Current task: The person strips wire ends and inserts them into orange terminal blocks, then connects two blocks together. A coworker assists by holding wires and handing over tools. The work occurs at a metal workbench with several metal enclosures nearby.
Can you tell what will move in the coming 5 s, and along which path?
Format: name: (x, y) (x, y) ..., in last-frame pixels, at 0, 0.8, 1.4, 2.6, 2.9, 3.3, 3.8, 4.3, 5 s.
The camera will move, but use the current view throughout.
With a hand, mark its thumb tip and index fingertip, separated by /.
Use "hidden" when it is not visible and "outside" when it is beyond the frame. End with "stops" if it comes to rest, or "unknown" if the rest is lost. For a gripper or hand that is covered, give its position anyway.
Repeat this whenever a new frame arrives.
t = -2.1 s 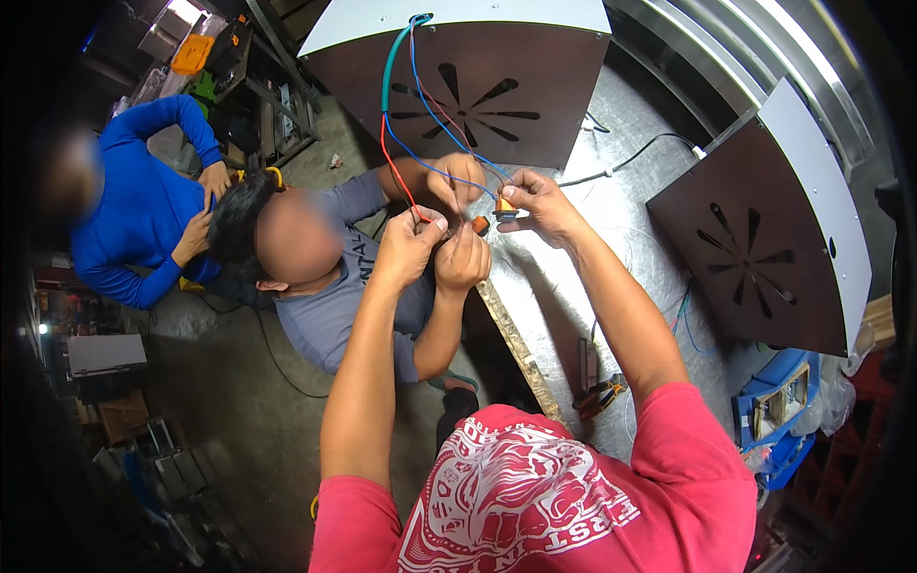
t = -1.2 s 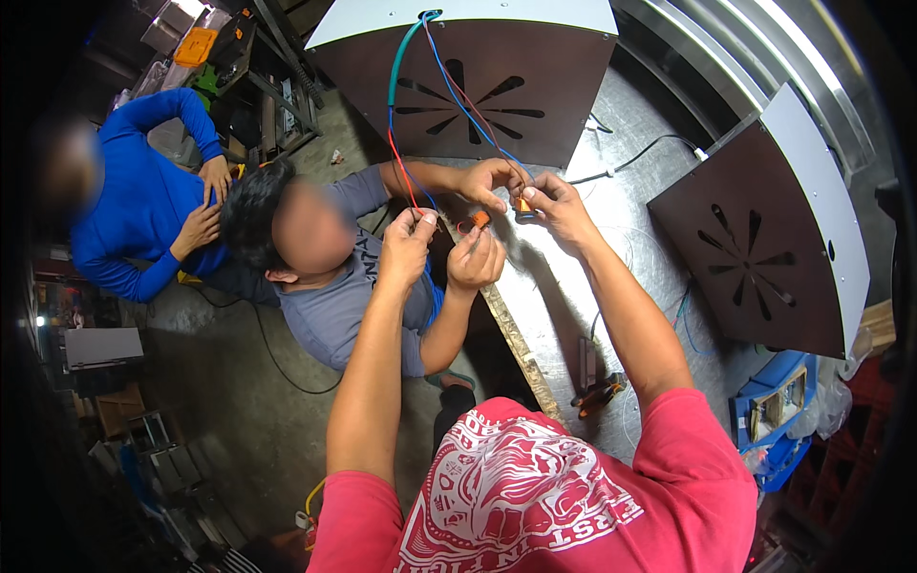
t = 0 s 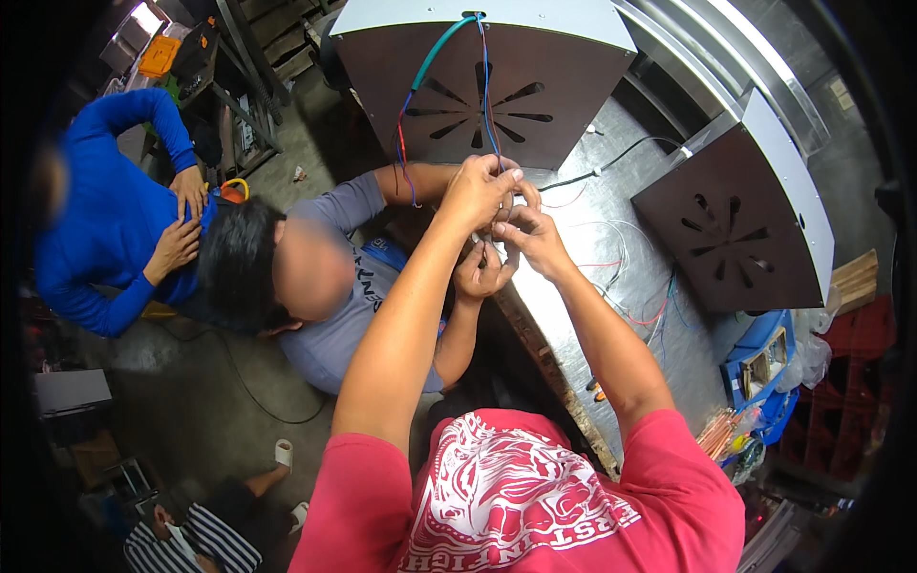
orange terminal block: (515, 217) (488, 236) (490, 236) (498, 237) (498, 236) (493, 236) (492, 231) (492, 235) hidden
blue and brown wire pair: (489, 97) (445, 101) (443, 113) stops
left hand: (514, 173)/(505, 167) (437, 195)/(444, 204) (438, 206)/(446, 211) (447, 213)/(456, 215) stops
right hand: (498, 230)/(494, 224) (492, 246)/(491, 212) (494, 247)/(499, 203) (502, 246)/(504, 207) (502, 245)/(502, 207) (497, 244)/(497, 207) (495, 245)/(501, 207) (497, 244)/(494, 220) (503, 239)/(499, 219)

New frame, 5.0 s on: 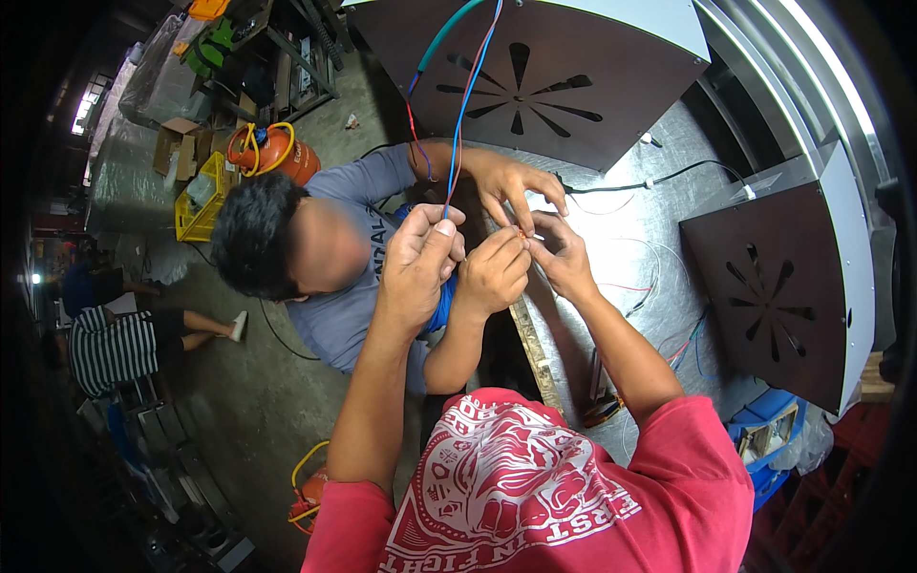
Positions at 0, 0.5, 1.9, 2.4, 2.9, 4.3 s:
orange terminal block: hidden hidden (532, 221) (531, 225) (539, 241) (539, 241)
blue and brown wire pair: (464, 106) (463, 106) (467, 106) (467, 108) (471, 116) (520, 105)
left hand: (449, 220)/(460, 217) (451, 221)/(461, 216) (464, 222)/(468, 213) (463, 222)/(466, 214) (469, 226)/(470, 216) (527, 259)/(521, 257)
right hand: (523, 241)/(525, 218) (526, 240)/(527, 217) (536, 226)/(537, 203) (533, 238)/(535, 218) (549, 247)/(554, 221) (528, 226)/(525, 229)

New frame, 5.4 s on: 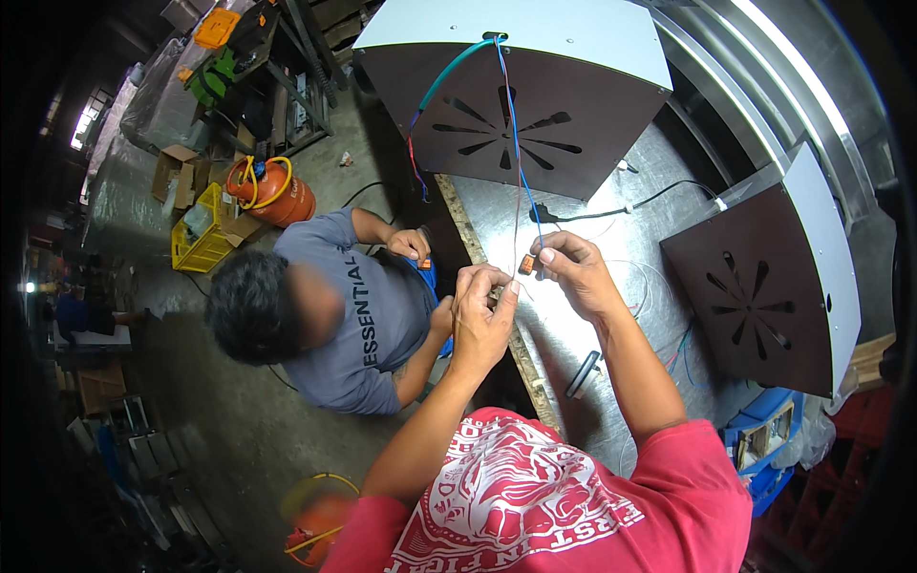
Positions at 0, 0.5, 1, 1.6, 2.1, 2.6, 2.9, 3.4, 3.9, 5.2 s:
left hand: (515, 286)/(507, 283) (535, 286)/(525, 280) (543, 284)/(535, 276) (529, 284)/(524, 273) (507, 268)/(499, 266) (521, 200)/(521, 213) (530, 202)/(515, 205) (526, 200)/(499, 173) (501, 193)/(512, 208) (499, 282)/(481, 256)
right hand: (543, 248)/(537, 247) (519, 263)/(516, 262) (534, 257)/(523, 263) (533, 230)/(532, 223) (525, 231)/(507, 242) (527, 231)/(514, 245) (532, 223)/(512, 229) (523, 232)/(515, 231) (506, 238)/(500, 240) (509, 218)/(508, 228)

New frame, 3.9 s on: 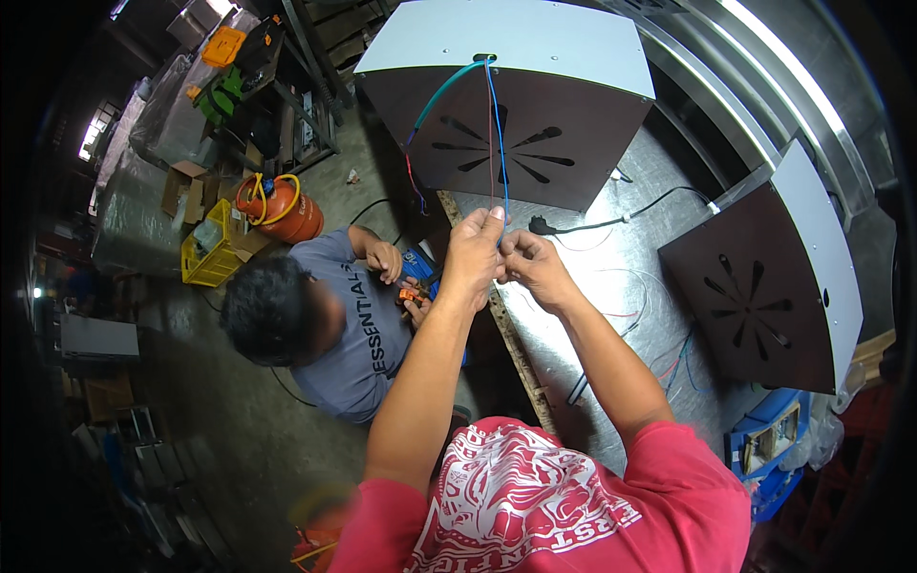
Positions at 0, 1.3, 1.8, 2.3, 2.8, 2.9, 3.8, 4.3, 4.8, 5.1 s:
blue and brown wire pair: (497, 149) (507, 162) (515, 159) (517, 158) (531, 146) (531, 146) (521, 143) stops
left hand: (496, 206)/(508, 220) (498, 292)/(481, 267) (496, 277)/(484, 265) (491, 277)/(501, 288) (466, 318)/(474, 298) (465, 317)/(473, 297) (495, 340)/(493, 320) (514, 359)/(512, 339) (521, 386)/(524, 376) (543, 367)/(542, 368)
right hand: (503, 249)/(497, 251) (506, 230)/(505, 239) (519, 226)/(517, 236) (523, 221)/(521, 230) (545, 211)/(541, 223) (544, 213)/(541, 225) (536, 210)/(533, 220) (538, 204)/(535, 213) stops

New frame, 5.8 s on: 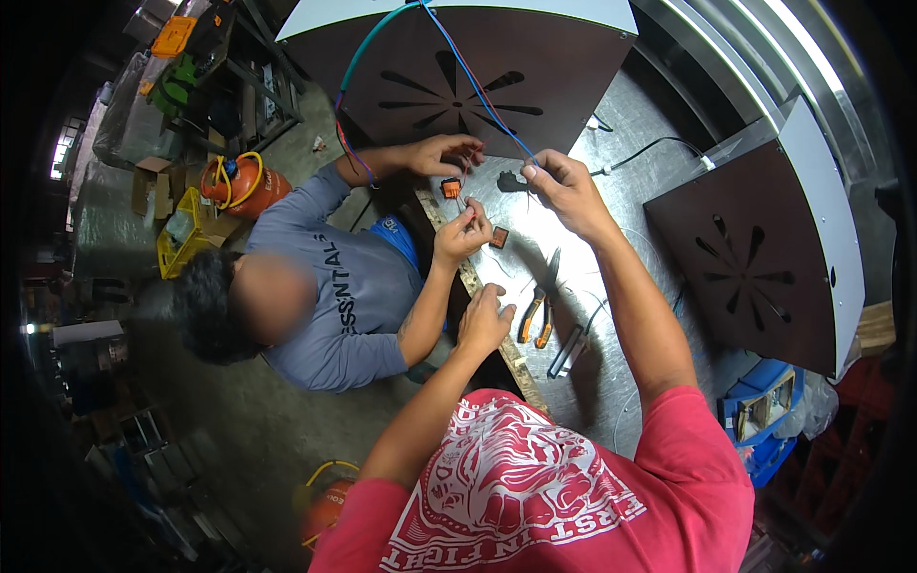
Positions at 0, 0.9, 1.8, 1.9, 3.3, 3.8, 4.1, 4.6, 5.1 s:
blue and brown wire pair: (483, 97) (480, 101) (479, 99) (482, 93) (504, 90) (499, 92) (485, 98) (483, 98) (476, 102)
left hand: (513, 308)/(501, 294) (518, 268)/(475, 246) (505, 246)/(485, 237) (502, 245)/(482, 234) (489, 282)/(468, 261) (486, 321)/(471, 301) (465, 371)/(455, 355) (440, 385)/(433, 375) (441, 381)/(434, 372)
right hand: (525, 168)/(525, 179) (516, 176)/(518, 183) (516, 168)/(515, 176) (523, 163)/(520, 170) (516, 170)/(518, 174) (514, 172)/(515, 179) (499, 179)/(499, 187) (494, 181)/(495, 189) (484, 182)/(486, 188)

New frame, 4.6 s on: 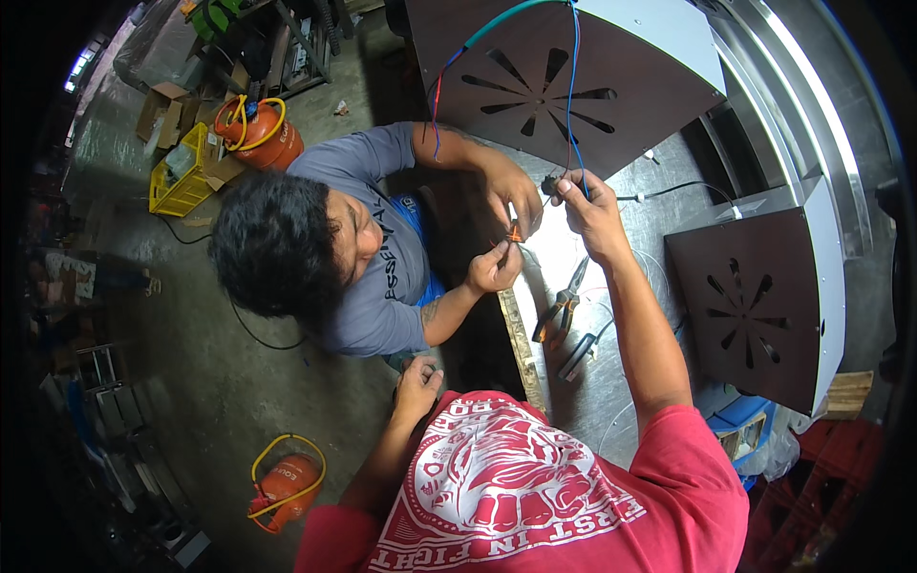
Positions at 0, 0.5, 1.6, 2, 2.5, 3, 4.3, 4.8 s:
left hand: (440, 372)/(433, 361) (440, 368)/(433, 358) (440, 368)/(433, 357) (451, 349)/(444, 338) (495, 232)/(486, 222) (511, 239)/(500, 235) (507, 186)/(504, 178) (507, 181)/(506, 178)
right hand: (560, 181)/(557, 189) (550, 179)/(548, 186) (552, 180)/(550, 190) (553, 184)/(553, 190) (553, 188)/(560, 191) (557, 192)/(568, 193) (553, 194)/(549, 181) (549, 197)/(568, 159)

